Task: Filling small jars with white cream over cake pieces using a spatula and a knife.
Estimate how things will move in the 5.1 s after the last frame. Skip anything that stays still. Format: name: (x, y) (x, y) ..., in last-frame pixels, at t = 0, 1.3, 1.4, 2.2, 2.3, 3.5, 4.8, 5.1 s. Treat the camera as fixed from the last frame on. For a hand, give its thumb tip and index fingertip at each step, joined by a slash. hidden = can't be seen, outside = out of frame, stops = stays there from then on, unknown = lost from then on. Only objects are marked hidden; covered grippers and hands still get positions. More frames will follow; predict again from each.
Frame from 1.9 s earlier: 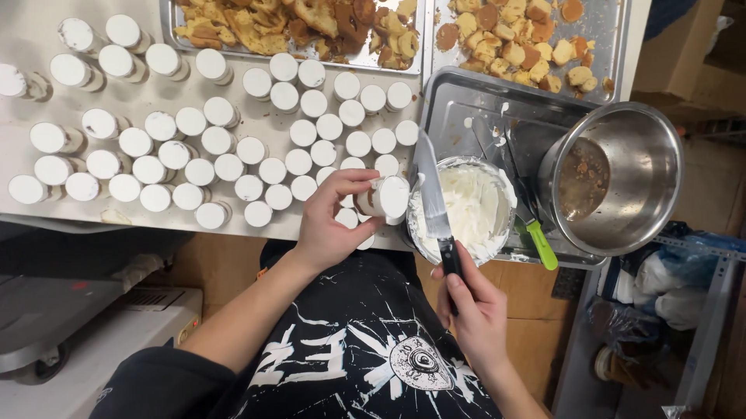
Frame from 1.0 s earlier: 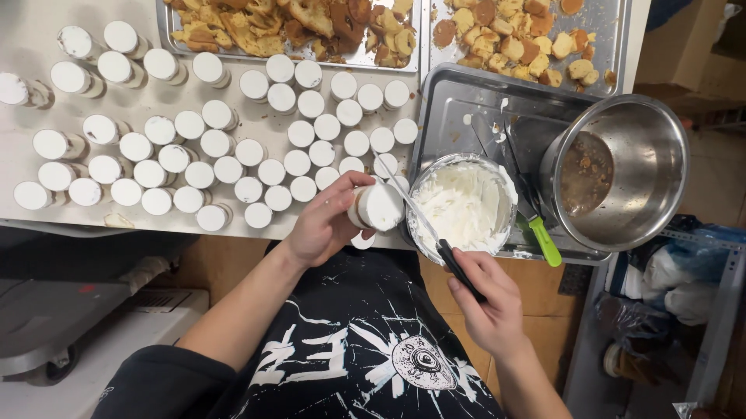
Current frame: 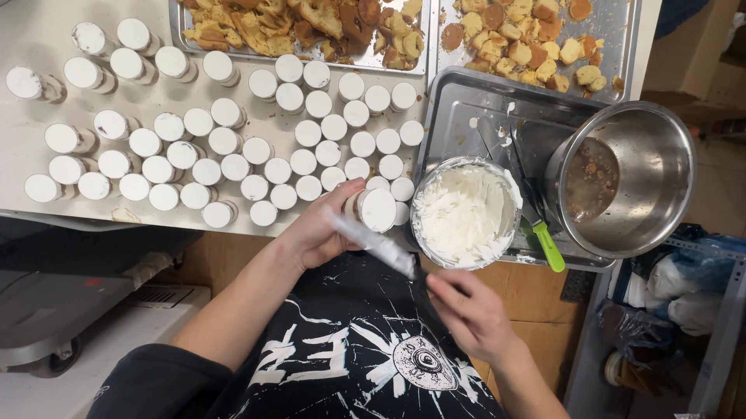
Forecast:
small cream-topped cake jar: (373, 209) (369, 203) (366, 203) (375, 195) (384, 196) (402, 215) (390, 229) (387, 228)
black-handled kitchen knife: (396, 257) (438, 267) (449, 236) (456, 257) (467, 264) (453, 256) (449, 265) (416, 253)
left hand: (361, 179)/(379, 198) (353, 178)/(375, 194) (353, 176)/(376, 190) (352, 180)/(375, 181) (360, 182)/(380, 181) (383, 191)/(404, 195) (389, 194)/(396, 230) (384, 196)/(394, 229)
right hand: (436, 299)/(432, 275) (446, 308)/(444, 285) (463, 286)/(462, 261) (479, 287)/(469, 267) (497, 304)/(486, 279) (474, 310)/(479, 286) (470, 307)/(470, 279) (447, 302)/(446, 280)

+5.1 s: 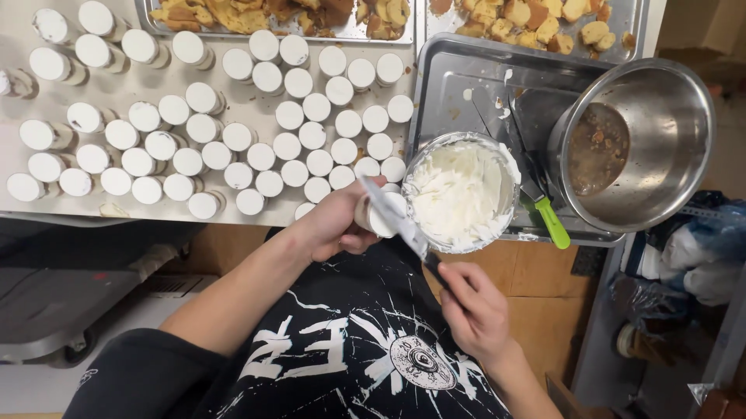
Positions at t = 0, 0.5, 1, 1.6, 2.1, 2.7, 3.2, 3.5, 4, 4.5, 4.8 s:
small cream-topped cake jar: (381, 214) (386, 214) (384, 210) (386, 190) (355, 163) (369, 180) (373, 186) (373, 187) (352, 185) (301, 186) (262, 222)
black-handled kitchen knife: (414, 239) (445, 224) (452, 229) (433, 221) (410, 248) (412, 276) (469, 297) (506, 312) (398, 209) (434, 194) (486, 186)
left hand: (377, 181)/(389, 215) (386, 180)/(394, 221) (381, 178)/(388, 214) (361, 163)/(396, 181) (327, 148)/(362, 158) (340, 154)/(373, 163) (356, 156)/(381, 183) (355, 157)/(386, 182) (317, 177)/(346, 167) (273, 205)/(297, 175) (276, 243)/(256, 206)
right hand: (447, 289)/(445, 266) (469, 282)/(465, 252) (478, 286)/(474, 253) (450, 280)/(452, 251) (431, 300)/(430, 279) (429, 318)/(419, 295) (461, 336)/(467, 316) (497, 349)/(506, 332) (426, 266)/(417, 225) (456, 246)/(441, 210) (502, 236)/(499, 205)

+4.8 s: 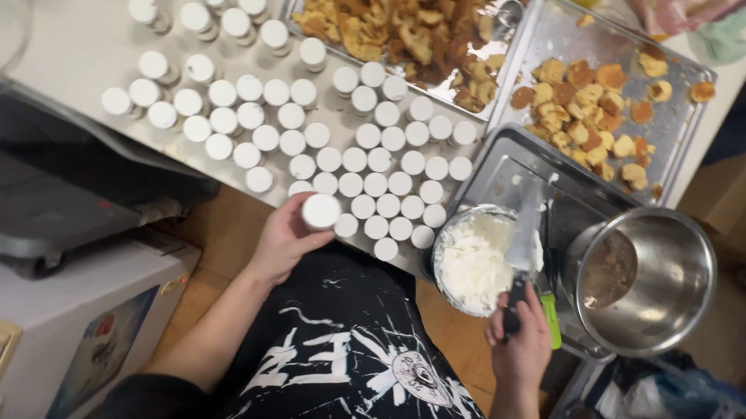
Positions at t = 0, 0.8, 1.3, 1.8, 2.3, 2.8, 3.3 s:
small cream-topped cake jar: (321, 213) (210, 178) (145, 78) (157, 50) hidden hidden hidden
black-handled kitchen knife: (521, 258) (529, 250) (519, 223) (516, 244) (536, 269) (588, 292) (550, 331)
left hand: (329, 236)/(323, 197) (228, 181)/(198, 173) (167, 94)/(99, 51) (162, 73)/(117, 31) (184, 259)/(173, 251) (254, 267)/(245, 260) (261, 280)/(256, 275)
right hand: (524, 307)/(526, 279) (533, 303)/(525, 272) (520, 275)/(514, 248) (515, 286)/(512, 262) (570, 298)/(575, 296) (640, 326)/(636, 314) (571, 379)/(577, 361)

